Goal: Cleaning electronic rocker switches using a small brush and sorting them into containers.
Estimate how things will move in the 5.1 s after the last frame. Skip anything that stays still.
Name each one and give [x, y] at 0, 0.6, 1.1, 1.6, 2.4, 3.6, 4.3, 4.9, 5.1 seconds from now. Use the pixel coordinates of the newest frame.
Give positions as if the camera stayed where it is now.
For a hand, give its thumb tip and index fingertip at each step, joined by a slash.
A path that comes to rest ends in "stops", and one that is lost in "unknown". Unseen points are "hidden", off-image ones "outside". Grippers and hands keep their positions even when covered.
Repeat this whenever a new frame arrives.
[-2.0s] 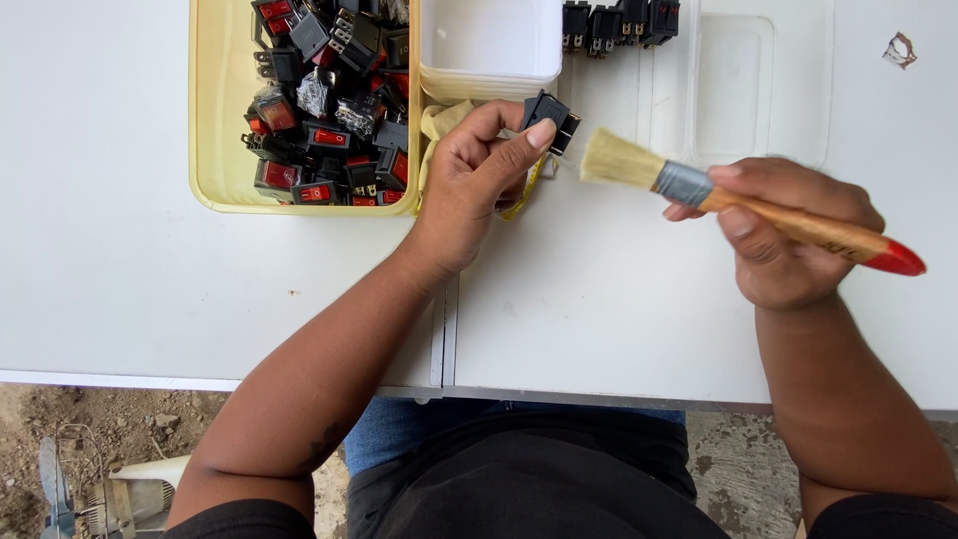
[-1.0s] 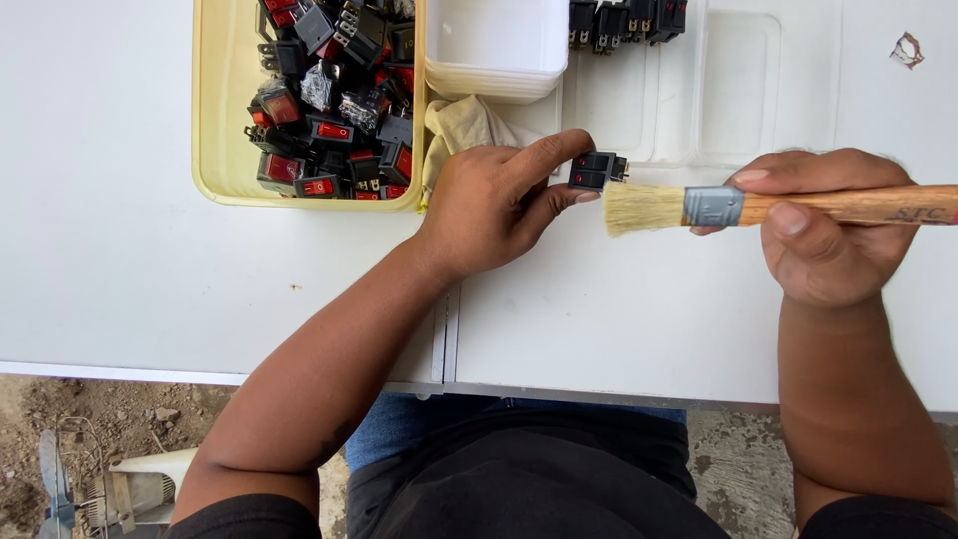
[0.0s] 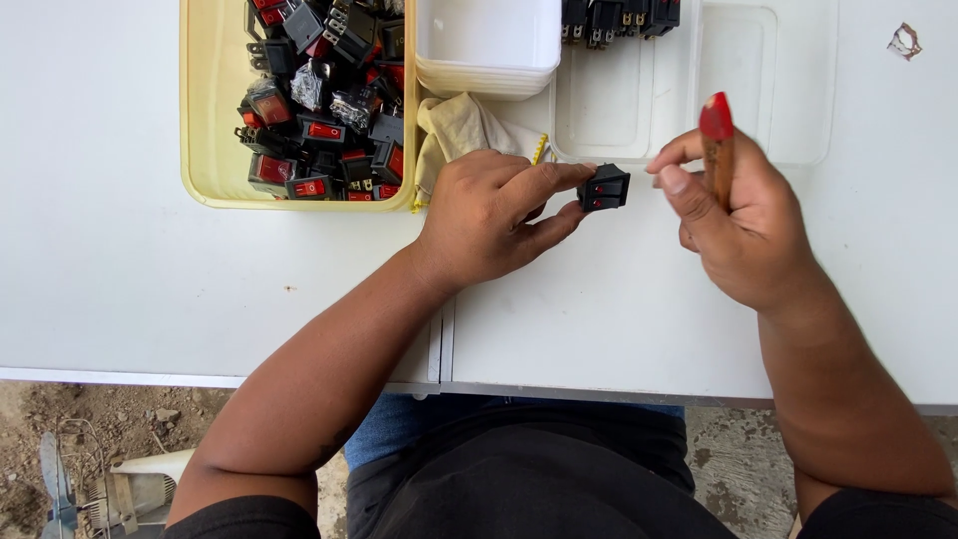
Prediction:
wooden brush with red tip: [717, 168] [695, 194] [703, 191] [717, 231] [681, 239] [708, 199] [698, 207] [672, 201] [683, 192]
black double rocker switch: [603, 189] [615, 203] [617, 204] [609, 185] [615, 210] [609, 188] [605, 185] [612, 205] [611, 190]
left hand: [583, 199]/[582, 173] [594, 220]/[601, 183] [595, 218]/[596, 181] [587, 199]/[587, 167] [603, 228]/[598, 192] [597, 203]/[586, 180] [593, 201]/[581, 175] [600, 223]/[588, 193] [599, 209]/[587, 182]
right hand: [672, 174]/[657, 172] [627, 218]/[604, 183] [632, 214]/[612, 184] [617, 222]/[648, 174] [604, 234]/[607, 190] [608, 215]/[626, 166] [611, 210]/[624, 169] [587, 230]/[601, 153] [591, 231]/[618, 132]

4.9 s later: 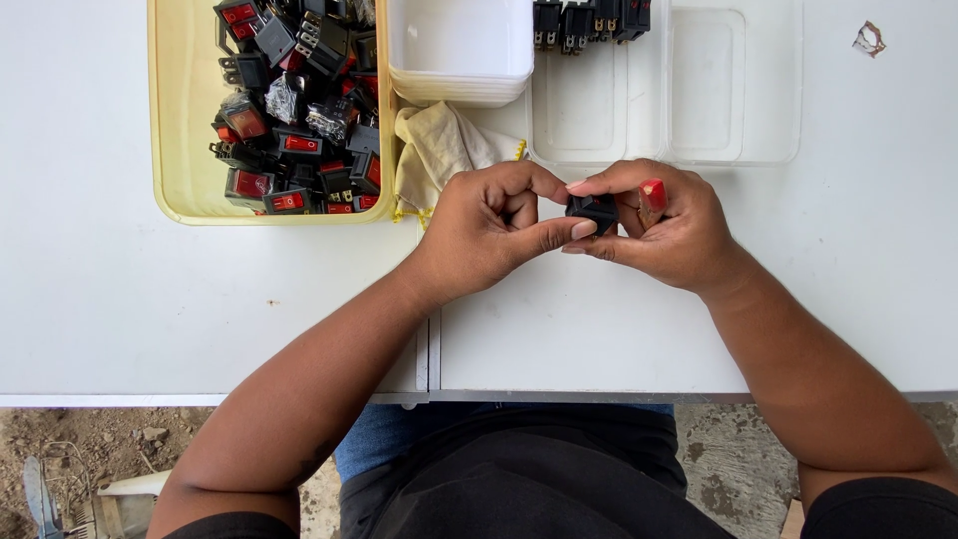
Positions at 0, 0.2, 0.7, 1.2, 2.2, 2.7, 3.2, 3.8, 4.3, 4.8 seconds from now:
wooden brush with red tip: [650, 205] [660, 197] [666, 210] [679, 208] [767, 109] [606, 54] [840, 160] [704, 199] [703, 207] [701, 207]
black double rocker switch: [591, 211] [590, 196] [589, 199] [580, 183] [694, 74] [546, 74] [553, 79] stops
left hand: [581, 229]/[567, 200] [579, 215]/[566, 189] [577, 215]/[565, 189] [569, 196]/[556, 178] [561, 204]/[509, 234] [546, 192]/[496, 223] [582, 238]/[531, 239] [272, 97]/[282, 88] [267, 80]/[298, 63] [358, 199]/[382, 116]
right hand: [568, 236]/[579, 160] [573, 237]/[595, 139] [585, 232]/[592, 169] [589, 225]/[622, 133] [673, 104]/[718, 51] [545, 95]/[550, 18] [917, 154]/[841, 108] [690, 215]/[676, 160] [684, 217]/[671, 172] [681, 213]/[671, 171]

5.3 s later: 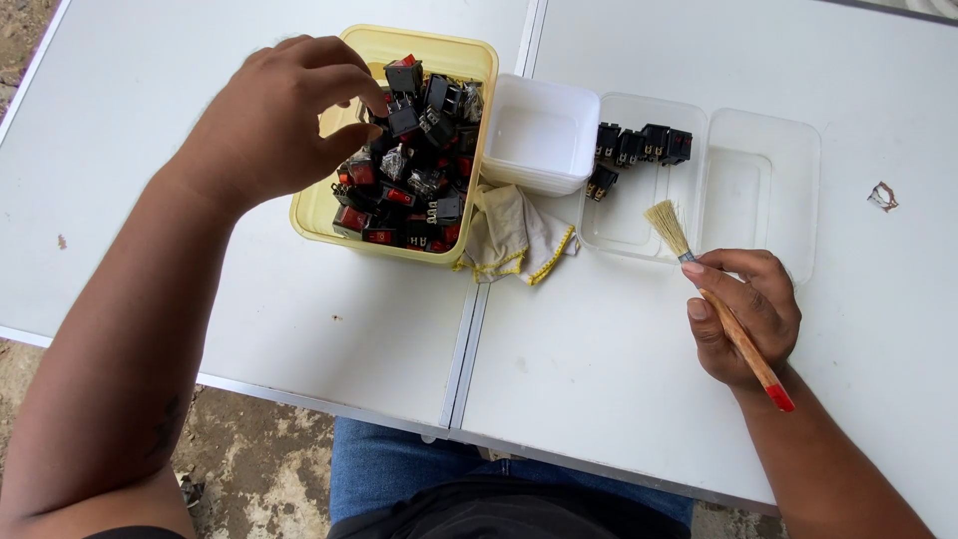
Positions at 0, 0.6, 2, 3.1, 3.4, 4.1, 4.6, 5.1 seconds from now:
red double rocker switch: hidden hidden hidden hidden [444, 187] [421, 209] stops
left hand: [372, 133]/[384, 117] [399, 86]/[433, 65] [404, 145]/[447, 115] [460, 192]/[449, 151] [403, 176]/[450, 154] [417, 114]/[453, 109] [433, 137]/[473, 119] [411, 111]/[458, 104]
right hand: [699, 301]/[692, 266] [692, 301]/[683, 269] [688, 297]/[679, 269] [685, 294]/[674, 269] [687, 295]/[675, 269] [684, 290]/[676, 269] [682, 282]/[674, 268] [686, 282]/[677, 267]

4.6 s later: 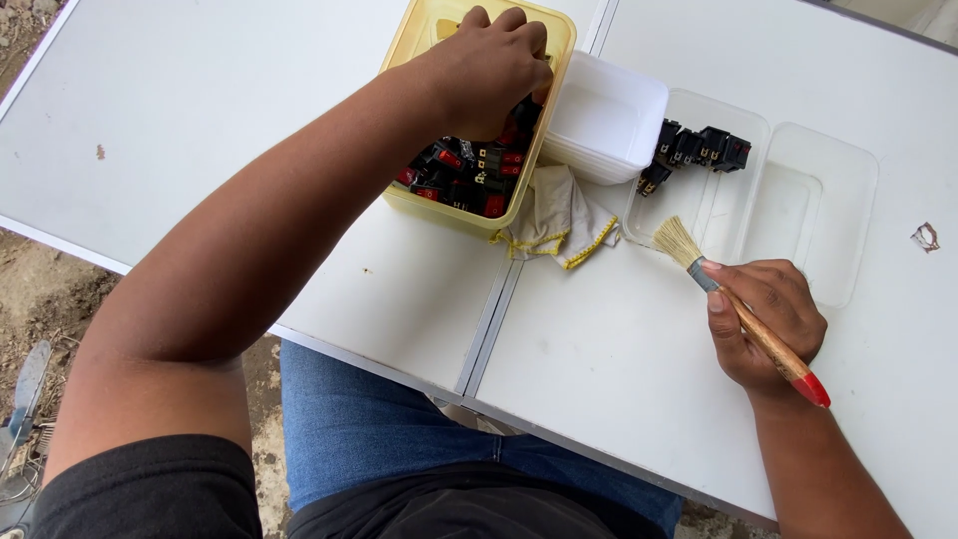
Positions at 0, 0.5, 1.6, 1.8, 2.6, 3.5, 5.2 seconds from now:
red double rocker switch: [506, 163] [506, 163] [506, 163] [506, 163] [506, 163] [506, 163] [525, 67]
left hand: [487, 108]/[531, 96] [473, 77]/[521, 77] [454, 72]/[464, 43] [461, 88]/[462, 32] [398, 130]/[422, 116] [439, 82]/[427, 116] [527, 116]/[511, 65]

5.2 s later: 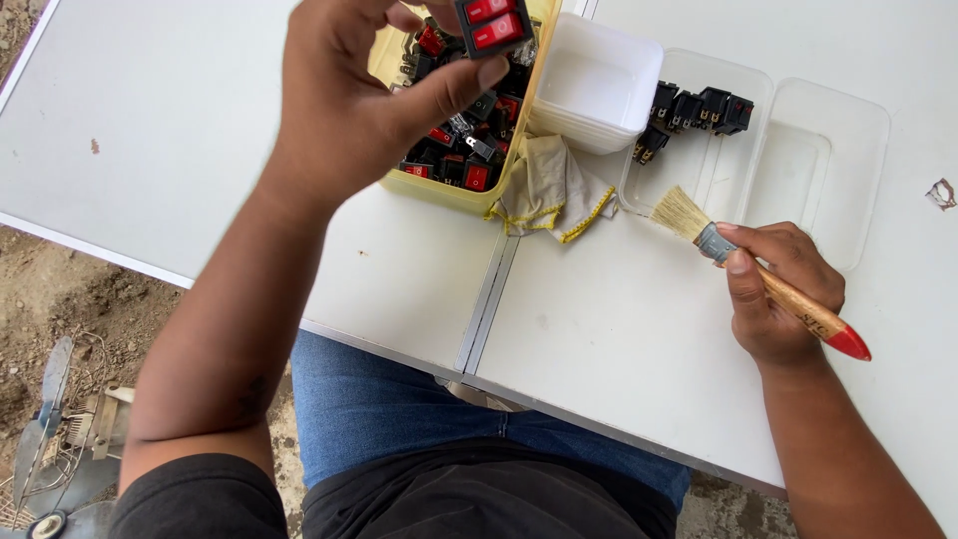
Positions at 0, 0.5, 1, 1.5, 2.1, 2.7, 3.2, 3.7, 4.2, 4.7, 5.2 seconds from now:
wooden brush with red tip: [762, 275] [799, 258] [784, 276] [797, 261] [810, 268] [796, 264] [777, 268] [798, 266] [795, 274] [793, 270] [810, 257]
red double rocker switch: [493, 24] [673, 202] [663, 216] [654, 216] [655, 209] [649, 215] [647, 215] [645, 205] [648, 205] [617, 166] [634, 190]
left hand: [505, 81]/[485, 26] [649, 207]/[670, 181] [645, 224]/[663, 195] [644, 221]/[658, 198] [645, 220]/[653, 193] [645, 227]/[656, 197] [642, 216]/[664, 181] [635, 202]/[661, 167] [636, 213]/[644, 189] [619, 183]/[622, 149] [639, 218]/[638, 167]
right hand: [741, 252]/[728, 232] [780, 242]/[787, 222] [769, 261]/[749, 245] [784, 245]/[766, 234] [797, 260]/[784, 239] [776, 245]/[768, 232] [767, 252]/[752, 238] [783, 251]/[764, 242] [780, 256]/[753, 248] [782, 255]/[760, 241] [779, 256]/[781, 231]

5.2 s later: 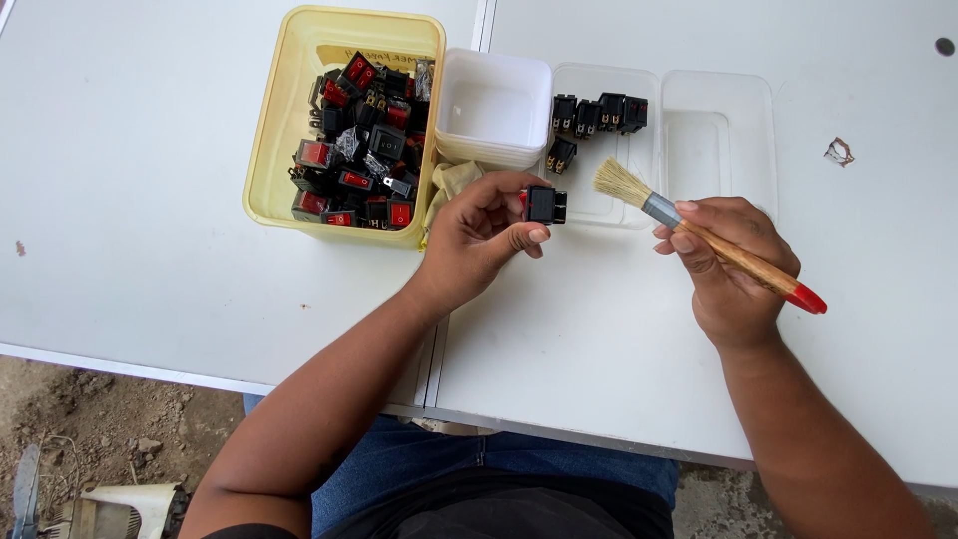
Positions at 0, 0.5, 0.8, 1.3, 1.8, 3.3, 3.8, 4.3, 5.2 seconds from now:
wooden brush with red tip: [708, 240] [695, 255] [670, 283] [696, 257] [691, 266] [708, 279] [687, 282] [692, 274] [699, 279]
left hand: [549, 231]/[540, 183] [530, 209]/[534, 169] [538, 215]/[543, 174] [541, 226]/[544, 181] [549, 234]/[552, 184] [553, 234]/[555, 196] [551, 232]/[556, 196] stops
right hand: [682, 243]/[679, 220] [668, 259]/[659, 236] [649, 281]/[636, 265] [666, 264]/[657, 242] [665, 267]/[658, 249] [679, 279]/[671, 250] [654, 281]/[651, 256] [662, 274]/[654, 250] [674, 269]/[663, 246]

